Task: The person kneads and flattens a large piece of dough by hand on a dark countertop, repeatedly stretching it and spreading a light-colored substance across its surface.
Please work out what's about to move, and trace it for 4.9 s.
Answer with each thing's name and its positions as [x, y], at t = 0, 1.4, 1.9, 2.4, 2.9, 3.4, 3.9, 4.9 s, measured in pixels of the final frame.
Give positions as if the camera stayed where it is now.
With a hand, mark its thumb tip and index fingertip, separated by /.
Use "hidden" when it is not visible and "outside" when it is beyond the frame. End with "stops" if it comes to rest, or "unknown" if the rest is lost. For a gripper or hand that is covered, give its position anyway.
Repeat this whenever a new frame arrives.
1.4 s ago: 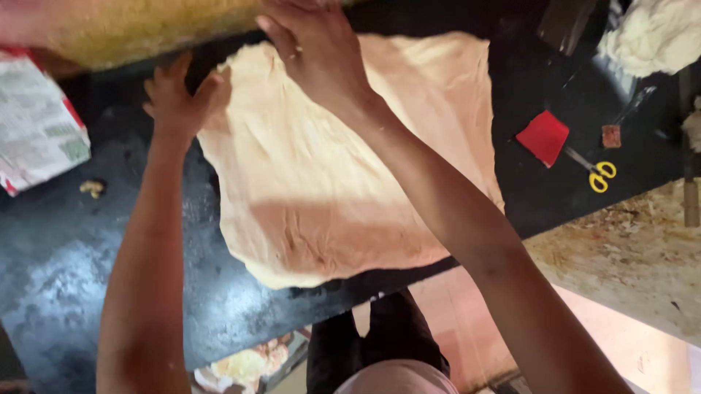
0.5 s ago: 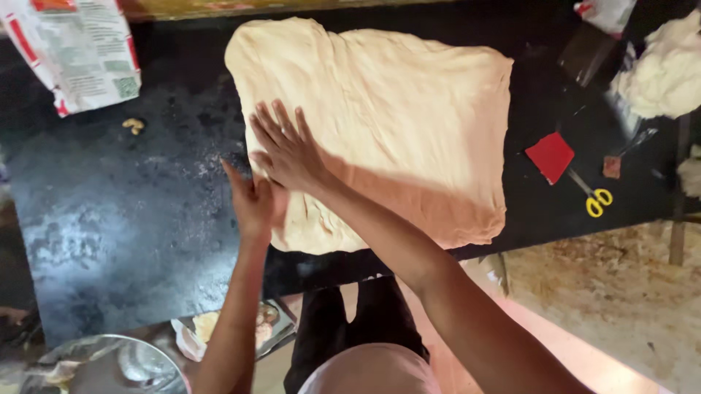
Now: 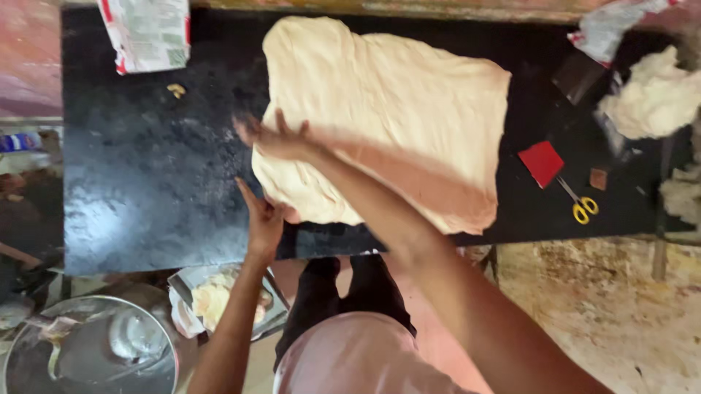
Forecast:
large sheet of dough: [379, 129] [405, 151] [409, 142] [406, 147] [395, 165] [392, 158] [381, 152] [367, 131]
left hand: [283, 206]/[237, 182] [371, 243]/[396, 223] [434, 239]/[444, 219] [473, 268]/[495, 243] [451, 274]/[489, 263] [348, 199]/[320, 154] [324, 167]/[320, 139] [238, 107]/[238, 108]
right hand: [241, 140]/[233, 112] [432, 259]/[434, 238] [471, 259]/[475, 240] [474, 146]/[496, 119] [460, 80]/[474, 49] [370, 185]/[389, 127] [341, 162]/[345, 130] [337, 124]/[333, 104]

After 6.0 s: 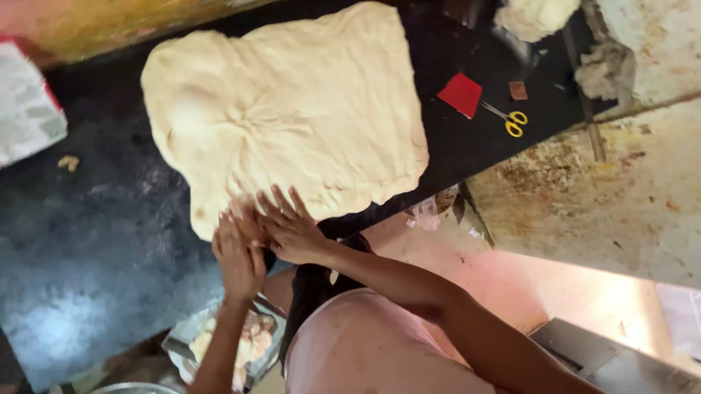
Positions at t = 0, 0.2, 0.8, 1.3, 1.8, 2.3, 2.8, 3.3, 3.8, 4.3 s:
large sheet of dough: [287, 120] [303, 119] [320, 131] [319, 120] [313, 121] [315, 133] [307, 129] [302, 121] [293, 122] [287, 110]
left hand: [258, 246]/[237, 217] [342, 235]/[337, 206] [394, 201]/[400, 177] [402, 190]/[423, 165] [396, 193]/[394, 157] [369, 227]/[361, 182] [314, 220]/[322, 191] [298, 229]/[305, 199] [299, 228]/[296, 197] [199, 128]/[170, 99]
right hand: [268, 241]/[256, 214] [351, 222]/[346, 177] [469, 161]/[465, 141] [424, 176]/[423, 156] [395, 31]/[427, 9] [303, 63]/[300, 22] [218, 84]/[214, 44] [194, 76]/[187, 67] [249, 160]/[224, 131] [207, 130]/[204, 93]

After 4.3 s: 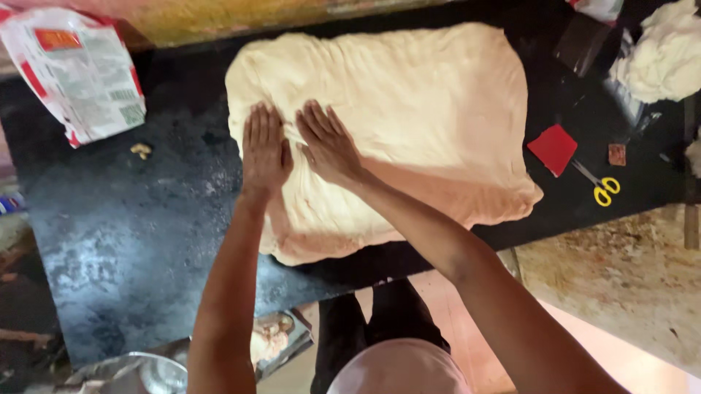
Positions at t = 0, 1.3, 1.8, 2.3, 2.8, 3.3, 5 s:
large sheet of dough: [381, 140] [370, 141] [389, 147] [394, 152] [388, 159] [373, 185] [384, 147]
left hand: [287, 139]/[267, 106] [335, 238]/[333, 204] [435, 266]/[445, 249] [516, 263]/[543, 246] [495, 268]/[515, 243] [444, 274]/[442, 237] [371, 196]/[397, 175]
right hand: [296, 145]/[303, 107] [415, 186]/[432, 146] [474, 215]/[492, 185] [537, 209]/[570, 189] [503, 191]/[535, 154] [480, 103]/[480, 87] outside

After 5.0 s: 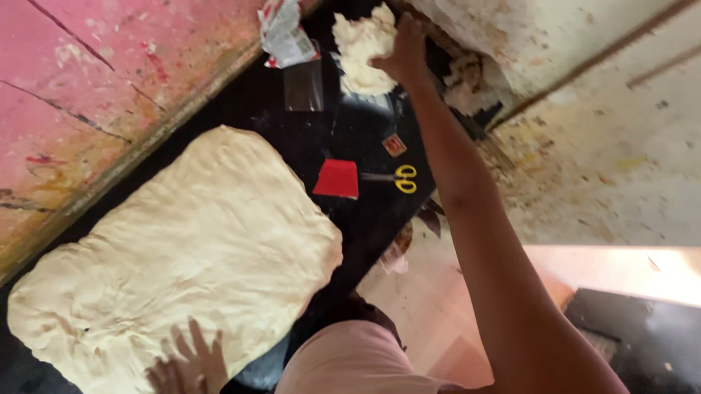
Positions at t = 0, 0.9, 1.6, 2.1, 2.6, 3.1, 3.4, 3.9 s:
handful of white butter: hidden [237, 149] [202, 228] stops
left hand: [156, 359]/[163, 327] outside outside outside outside outside outside outside
right hand: [369, 57]/[407, 9] [221, 163]/[220, 137] outside outside outside outside outside outside

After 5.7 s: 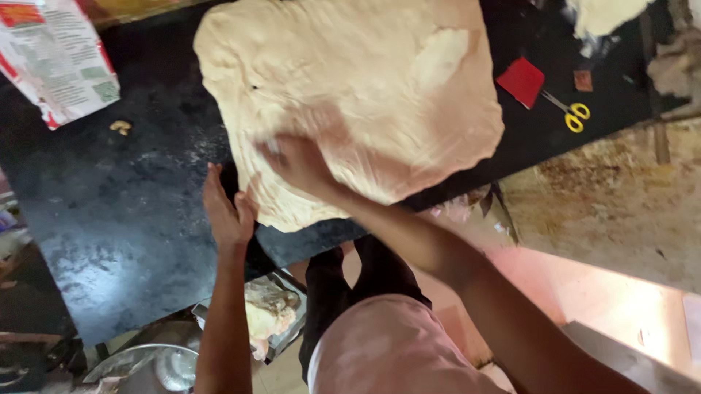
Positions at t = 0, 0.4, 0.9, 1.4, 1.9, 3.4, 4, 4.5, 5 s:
handful of white butter: [440, 57] [440, 57] [440, 57] [440, 57] [440, 57] [440, 57] [440, 59] [434, 85] [450, 69]
left hand: [243, 194]/[212, 169] [241, 194]/[207, 168] [240, 197]/[206, 172] [235, 194]/[200, 168] [235, 185]/[190, 171] [245, 180]/[202, 163] [249, 188]/[203, 170] [221, 174]/[190, 146] [221, 159]/[188, 137]
right hand: [260, 150]/[277, 158] [251, 130]/[254, 126] [257, 67]/[256, 50] [220, 21]/[204, 2] [216, 55]/[184, 29] [294, 38]/[296, 33] [412, 88]/[426, 60] [412, 147]/[416, 123] [289, 99]/[296, 81]

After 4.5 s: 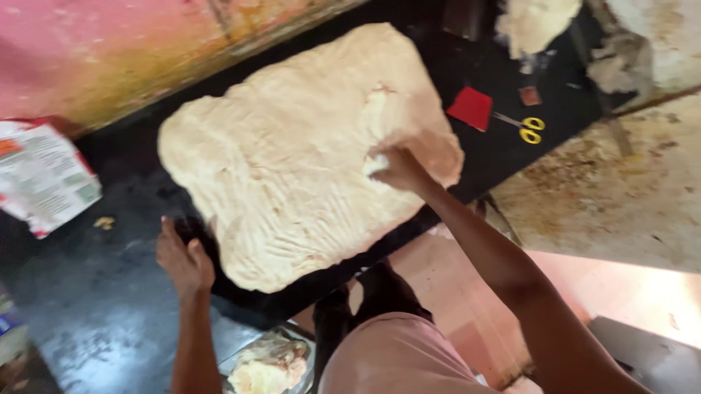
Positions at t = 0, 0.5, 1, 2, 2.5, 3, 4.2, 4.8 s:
handful of white butter: [381, 118] [391, 102] [391, 102] [391, 102] [360, 83] [389, 104] [392, 99] [392, 99]
left hand: [197, 240]/[166, 221] [192, 227]/[162, 214] [200, 224]/[167, 213] [202, 229]/[171, 217] [202, 227]/[172, 215] [200, 221]/[171, 208] [188, 225]/[157, 212] [193, 225]/[158, 214]
right hand: [373, 178]/[371, 156] [251, 160]/[255, 143] [244, 92]/[248, 74] [297, 97]/[301, 80] [342, 67]/[347, 65] [383, 148]/[379, 125] [421, 177]/[420, 168] [352, 180]/[352, 165]

